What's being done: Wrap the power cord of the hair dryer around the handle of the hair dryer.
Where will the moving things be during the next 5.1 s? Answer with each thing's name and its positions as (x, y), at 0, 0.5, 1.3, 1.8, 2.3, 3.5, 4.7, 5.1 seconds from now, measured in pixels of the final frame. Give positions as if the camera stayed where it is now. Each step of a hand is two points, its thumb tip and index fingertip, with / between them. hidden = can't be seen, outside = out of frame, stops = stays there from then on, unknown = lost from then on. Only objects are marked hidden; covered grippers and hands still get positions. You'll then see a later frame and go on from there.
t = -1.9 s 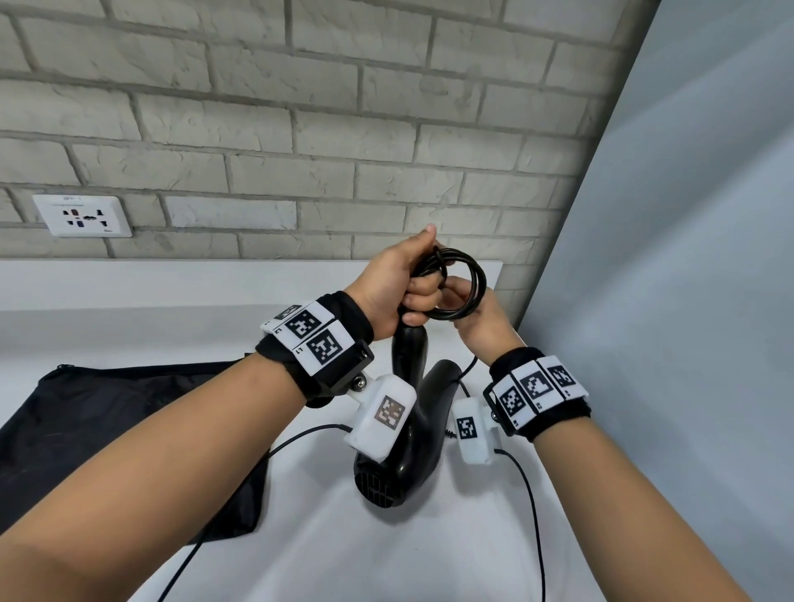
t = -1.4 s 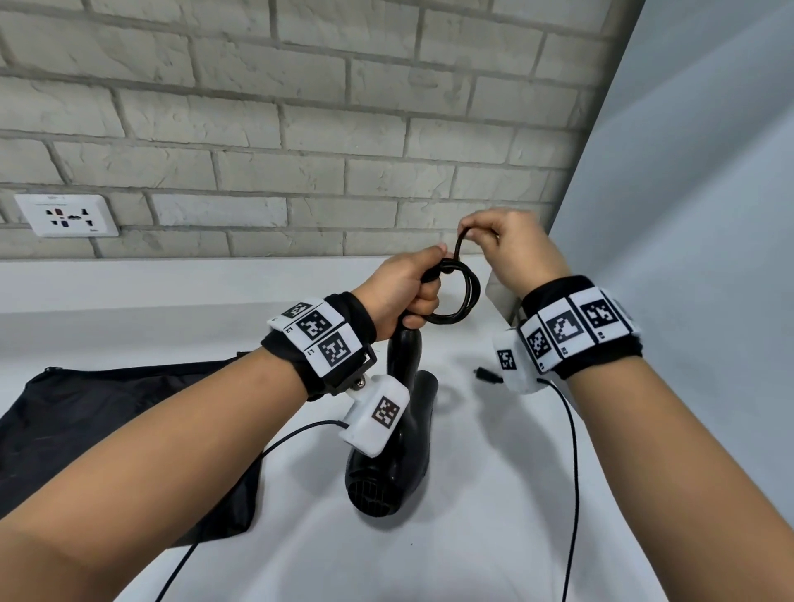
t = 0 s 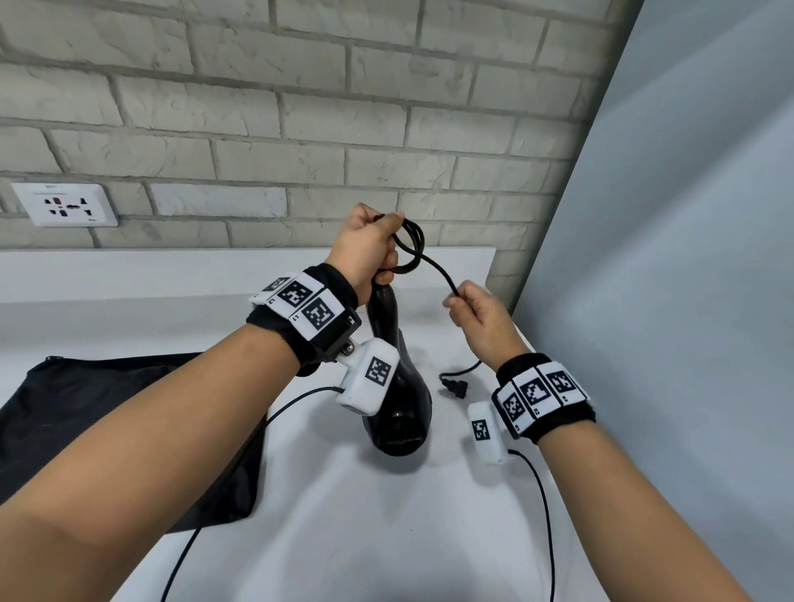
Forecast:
black hair dryer with power cord: (397, 379) (396, 375) (385, 396) (386, 411) (393, 418) (400, 406) (380, 417) (395, 409)
left hand: (397, 215)/(378, 223) (381, 207)/(363, 222) (382, 225)/(371, 243) (404, 234)/(395, 258) (428, 232)/(415, 257) (420, 211)/(405, 240) (414, 223)/(415, 258) (426, 217)/(414, 246)
right hand: (450, 300)/(449, 312) (441, 408)/(430, 406) (443, 281)/(448, 276) (409, 287)/(409, 276) (424, 284)/(427, 253) (427, 285)/(411, 275) (430, 260)/(416, 256) (427, 263)/(412, 256)

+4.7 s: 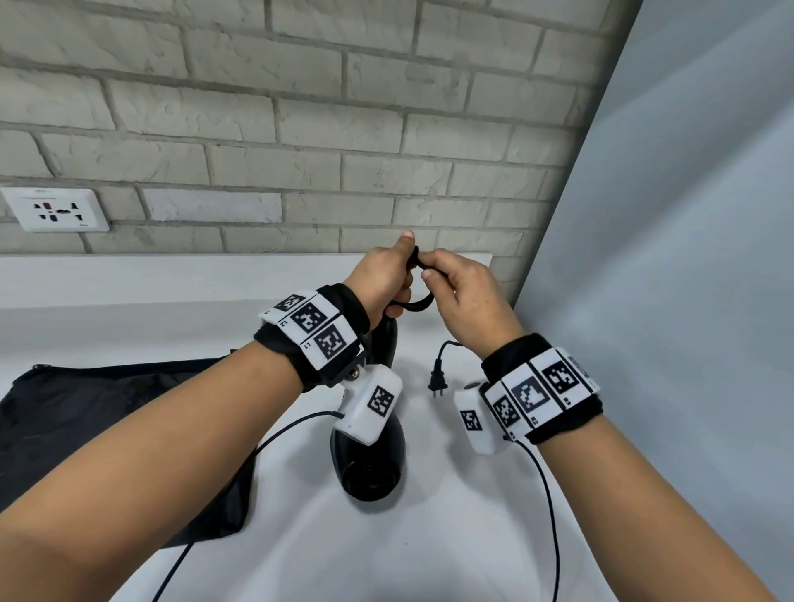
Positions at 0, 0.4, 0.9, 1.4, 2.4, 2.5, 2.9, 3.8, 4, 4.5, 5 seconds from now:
black hair dryer with power cord: (375, 428) (391, 421) (394, 387) (386, 381) (387, 419) (387, 423) (392, 424) (398, 417) (400, 415) (390, 437) (383, 424)
left hand: (410, 230)/(411, 266) (422, 225)/(410, 255) (373, 204)/(375, 232) (355, 198)/(363, 225) (412, 241)/(407, 267) (419, 243)/(412, 270) (426, 237)/(419, 264) (437, 262)/(421, 255) (433, 258)/(423, 251) (444, 259)/(420, 278) (432, 235)/(428, 267)
right hand: (426, 269)/(412, 264) (423, 272)/(408, 264) (440, 358)/(433, 365) (465, 347)/(456, 356) (432, 287)/(424, 275) (427, 291)/(422, 271) (422, 287)/(421, 269) (458, 352)/(445, 352) (434, 324)/(414, 306) (441, 279)/(428, 291) (451, 231)/(443, 241)

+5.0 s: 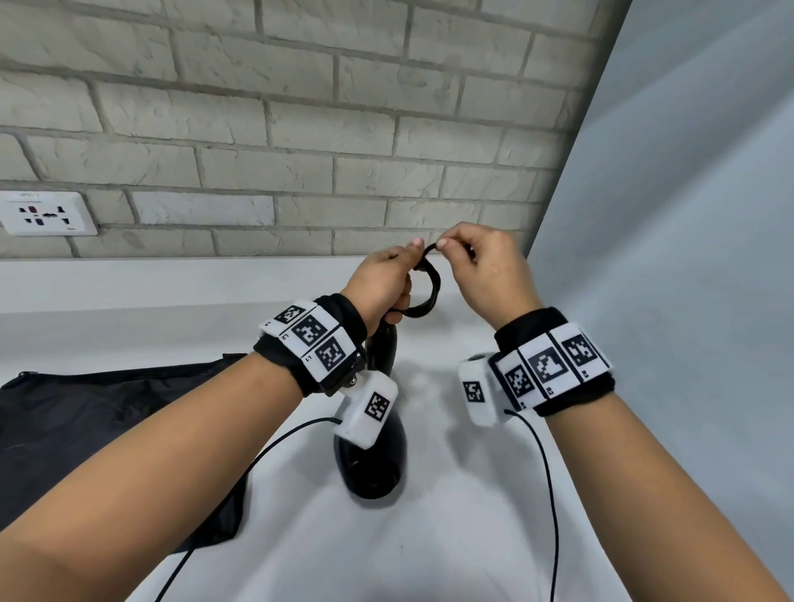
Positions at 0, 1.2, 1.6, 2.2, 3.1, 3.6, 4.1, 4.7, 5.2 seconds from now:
black hair dryer with power cord: (377, 428) (382, 387) (377, 400) (390, 389) (398, 430) (387, 430) (384, 436) (396, 430) (394, 430)
left hand: (425, 239)/(421, 270) (350, 220)/(346, 234) (357, 238)/(350, 251) (350, 216)/(353, 237) (396, 231)/(397, 258) (407, 244)/(405, 270) (413, 243)/(404, 272) (422, 248)/(402, 258) (434, 250)/(415, 265)
right hand: (443, 235)/(435, 244) (434, 370)/(438, 388) (434, 288)/(441, 277) (423, 305)/(430, 284) (422, 284)/(423, 275) (414, 293)/(426, 280) (413, 315)/(418, 303) (460, 377)/(467, 392) (465, 267)/(449, 258)

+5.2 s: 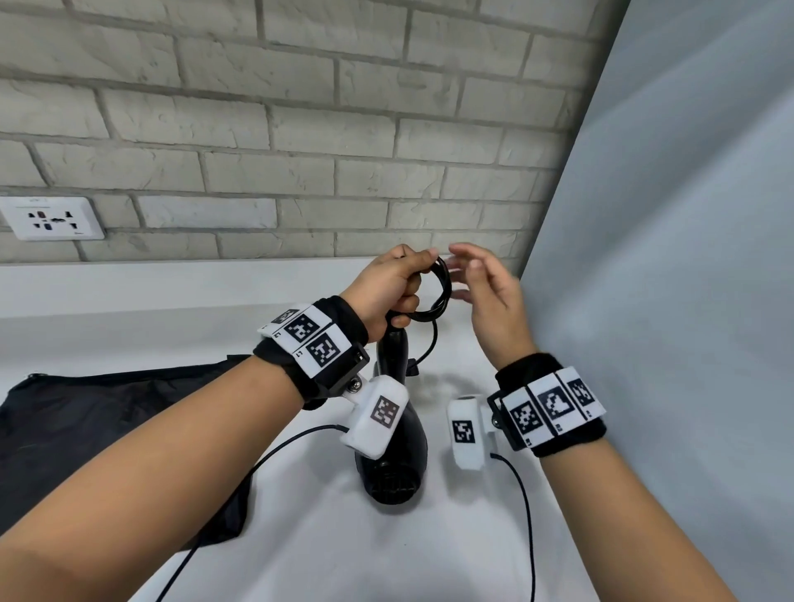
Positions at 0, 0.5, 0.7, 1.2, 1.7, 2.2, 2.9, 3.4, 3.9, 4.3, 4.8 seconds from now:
black hair dryer with power cord: (396, 428) (390, 427) (383, 433) (382, 432) (374, 425) (376, 426) (388, 418) (382, 411) (386, 384) (383, 394) (393, 420)
left hand: (435, 250)/(415, 265) (412, 229)/(409, 267) (403, 240)/(405, 271) (432, 260)/(414, 276) (410, 262)/(400, 261) (417, 253)/(402, 274) (399, 234)/(390, 261) (411, 252)/(389, 269) (361, 214)/(343, 236) (363, 223)/(347, 246) (404, 242)/(388, 267)
right hand: (466, 266)/(450, 257) (420, 282)/(427, 262) (416, 286)/(422, 256) (417, 288)/(435, 275) (423, 288)/(405, 304) (423, 270)/(411, 282) (421, 255)/(411, 265) (426, 293)/(419, 295) (442, 341)/(439, 359) (428, 282)/(432, 272) (410, 281)/(418, 273)

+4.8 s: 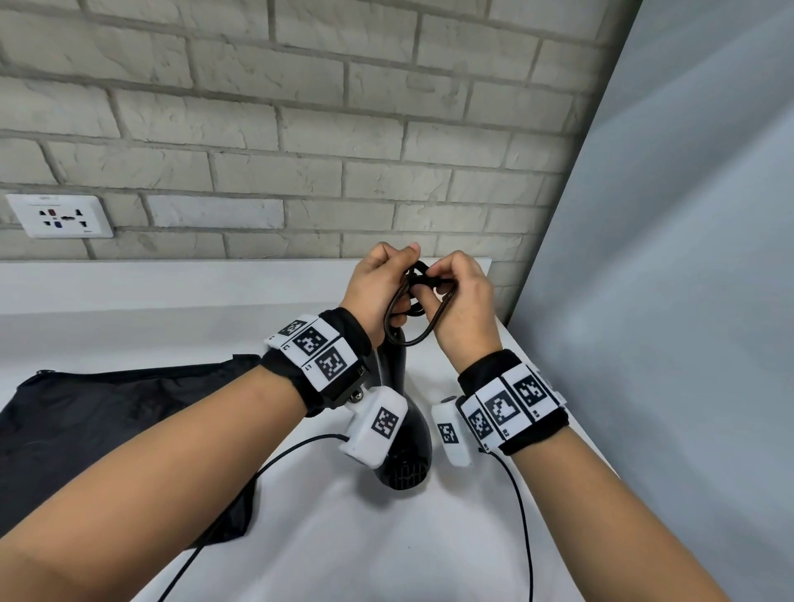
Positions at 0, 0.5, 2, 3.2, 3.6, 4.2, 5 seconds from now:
black hair dryer with power cord: (399, 422) (401, 432) (400, 430) (407, 420) (402, 402) (391, 387) (399, 425)
left hand: (413, 245)/(397, 269) (439, 255)/(417, 280) (441, 251)/(426, 272) (429, 232)/(415, 261) (404, 238)/(385, 259) (364, 218)/(352, 243) (408, 246)/(397, 271)
right hand: (418, 283)/(427, 276) (429, 297)/(440, 262) (451, 300)/(437, 311) (436, 270)/(428, 281) (433, 305)/(416, 281) (438, 329)/(434, 327) (419, 286)/(427, 286)

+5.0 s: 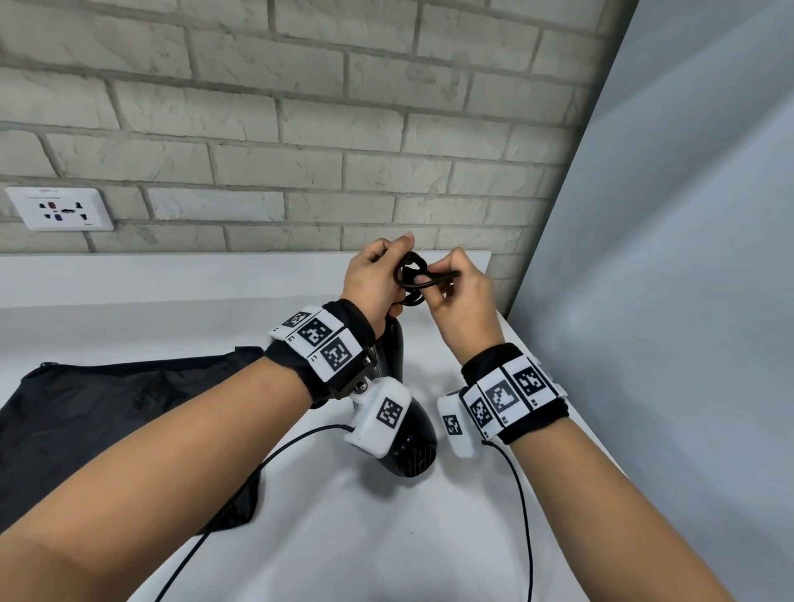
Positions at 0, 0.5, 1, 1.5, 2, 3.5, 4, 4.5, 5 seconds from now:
black hair dryer with power cord: (402, 412) (404, 424) (411, 411) (416, 410) (402, 429) (404, 377) (406, 389) (403, 395) (410, 414)
left hand: (411, 236)/(400, 261) (428, 246)/(417, 271) (421, 221)/(415, 249) (428, 248)/(423, 249) (463, 273)/(446, 267) (376, 209)/(366, 228) (392, 219)/(385, 241) (416, 226)/(404, 251) (426, 235)/(422, 256)
right hand: (421, 276)/(429, 276) (422, 285)/(436, 263) (437, 317)/(440, 334) (428, 309)/(418, 304) (453, 278)/(437, 284) (456, 289)/(435, 279) (448, 255)/(439, 247) (431, 287)/(425, 290) (426, 293)/(434, 239)

